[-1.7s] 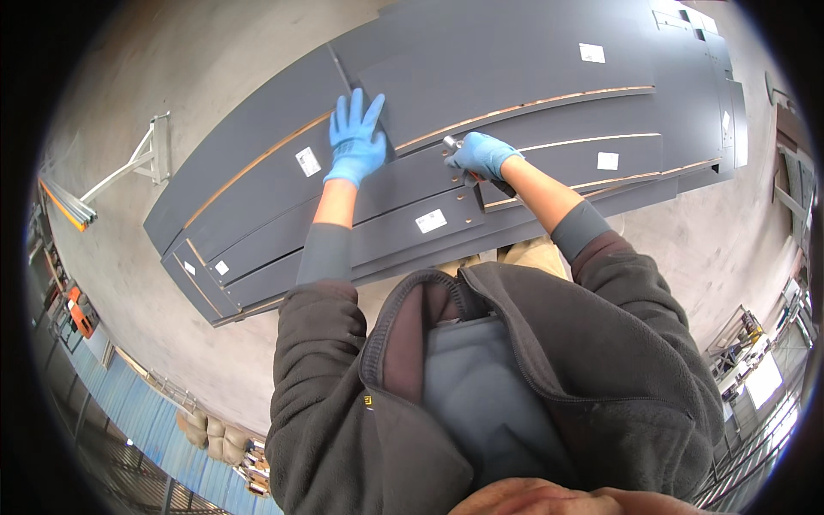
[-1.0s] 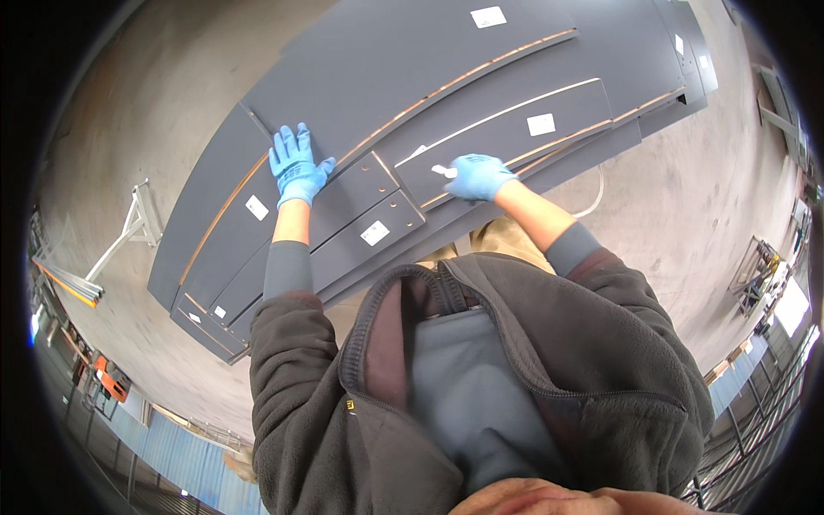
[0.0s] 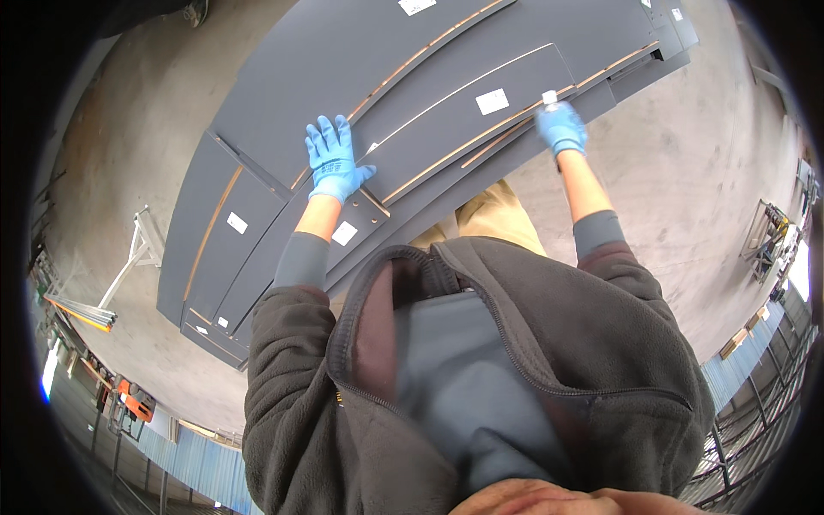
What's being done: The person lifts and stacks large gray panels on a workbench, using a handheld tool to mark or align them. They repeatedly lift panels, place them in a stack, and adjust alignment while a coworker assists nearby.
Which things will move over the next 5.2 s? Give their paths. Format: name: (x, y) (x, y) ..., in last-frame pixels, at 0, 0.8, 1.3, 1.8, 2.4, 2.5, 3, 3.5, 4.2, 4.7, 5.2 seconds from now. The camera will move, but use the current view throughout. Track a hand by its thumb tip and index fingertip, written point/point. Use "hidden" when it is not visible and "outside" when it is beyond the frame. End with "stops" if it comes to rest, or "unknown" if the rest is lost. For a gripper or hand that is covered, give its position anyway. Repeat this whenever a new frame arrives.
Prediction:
air blow gun with hose: (552, 109) (510, 60) (457, 113) (446, 146) (505, 165) (504, 164) (501, 170) (562, 124) (578, 96) (515, 133) (476, 157)
long narrow gray grooved panel: (466, 124) (444, 104) (446, 100) (444, 89) (435, 84) stops
short gray panel with drilled holes: hidden hidden hidden hidden hidden hidden hidden hidden hidden (458, 162) (437, 169)
left hand: (370, 169)/(339, 116) (360, 166)/(339, 117) (396, 184)/(366, 123) (387, 180)/(365, 122) (395, 179)/(367, 121) (399, 180)/(366, 122) (370, 167)/(360, 115) (387, 137)/(350, 112) (447, 171)/(424, 203) (442, 159)/(388, 185) (408, 185)/(351, 195)
right hand: (532, 115)/(540, 119) (504, 62)/(523, 53) (445, 117)/(477, 90) (448, 156)/(454, 144) (512, 168)/(519, 169) (509, 167)/(516, 166) (502, 177)/(504, 170) (551, 134)/(553, 123) (574, 107)/(571, 94) (520, 144)/(529, 139) (470, 159)/(480, 157)

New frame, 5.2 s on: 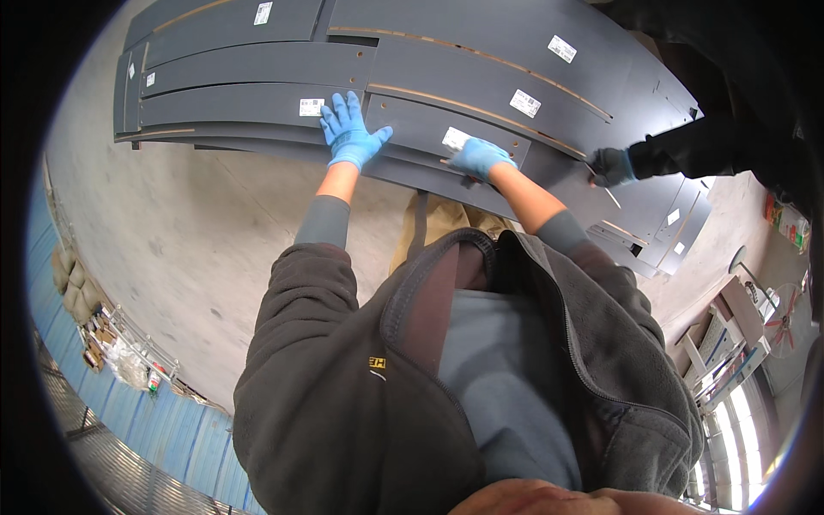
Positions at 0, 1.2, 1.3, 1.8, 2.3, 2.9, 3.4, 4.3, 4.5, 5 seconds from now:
air blow gun with hose: (458, 165) (544, 182) (544, 183) (511, 182) (575, 242) (542, 169) (610, 156) (646, 207) (608, 224) (604, 244)
left hand: (389, 131)/(348, 91) (380, 136)/(356, 89) (379, 132)/(379, 79) (389, 117)/(437, 80) (388, 120)/(435, 81) (476, 87)/(487, 25) (467, 99)/(491, 43) (538, 156)/(569, 102) (537, 154)/(569, 102) (532, 151)/(566, 98)
right hand: (454, 161)/(460, 168) (529, 183)/(529, 195) (533, 186)/(534, 198) (507, 191)/(504, 189) (567, 238)/(563, 238) (531, 166)/(532, 184) (603, 155)/(598, 165) (636, 201)/(628, 209) (608, 220)/(604, 230) (605, 232)/(594, 238)

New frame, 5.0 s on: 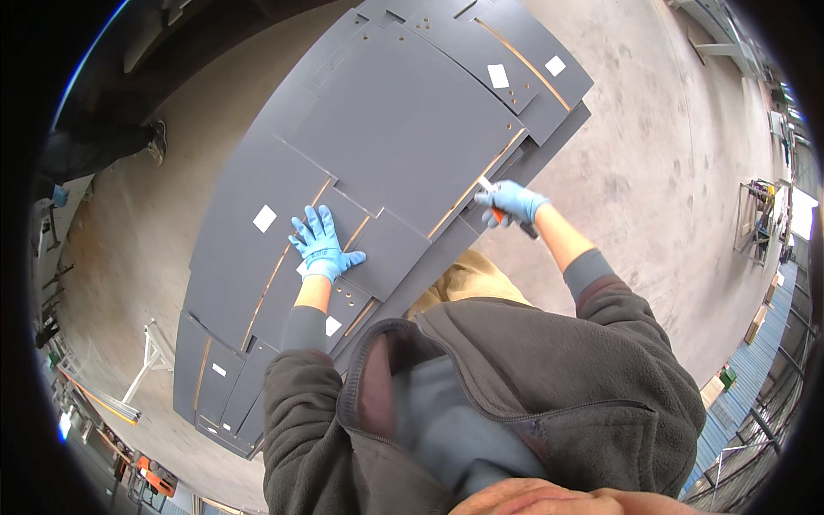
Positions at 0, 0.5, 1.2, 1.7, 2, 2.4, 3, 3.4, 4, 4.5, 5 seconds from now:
air blow gun with hose: (493, 200) (453, 271) (399, 287) (458, 248) (470, 265) (528, 158) (475, 124) (450, 145) (501, 131) (553, 79) (551, 74)
medium gray panel with one raw edge: hidden hidden hidden (66, 219) (66, 219) (66, 219) (387, 154) (387, 139) (436, 123) (486, 75) (470, 68)
right hand: (477, 197)/(484, 208) (440, 273)/(451, 279) (385, 281)/(402, 281) (441, 249)/(459, 257) (458, 275)/(468, 279) (510, 155)/(515, 165) (462, 133)/(466, 134) (438, 157)/(451, 161) (507, 138)/(505, 145) (565, 88)/(559, 97) (563, 85)/(551, 88)

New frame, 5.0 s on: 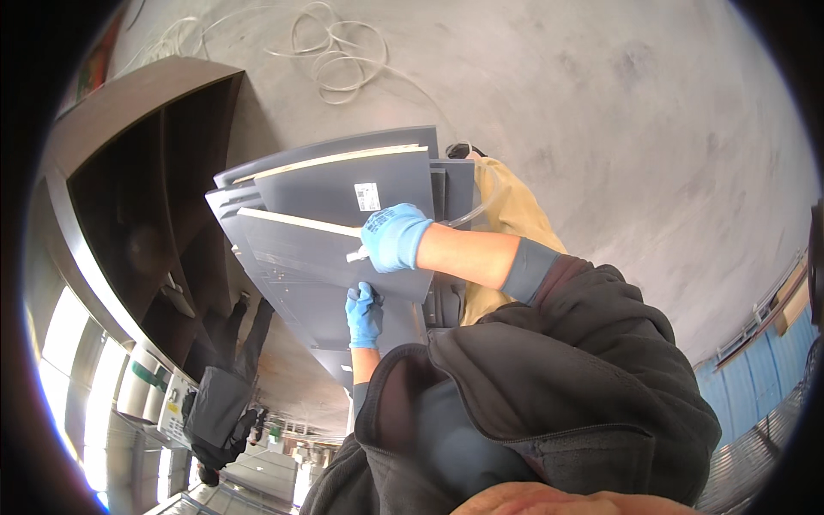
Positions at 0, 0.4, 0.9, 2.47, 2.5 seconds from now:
air blow gun with hose: (366, 252) (390, 243) (395, 293) (353, 317) (364, 319)
medium gray panel with one raw edge: (332, 255) (346, 240) (364, 296) (366, 311) (366, 311)
left hand: (364, 283)/(365, 291) (374, 280)/(375, 289) (394, 327)/(393, 320) (432, 315)/(404, 321) (431, 315)/(404, 321)
right hand: (384, 256)/(384, 248) (392, 247)/(400, 242) (404, 297)/(409, 288) (363, 324)/(365, 314) (375, 325)/(376, 315)

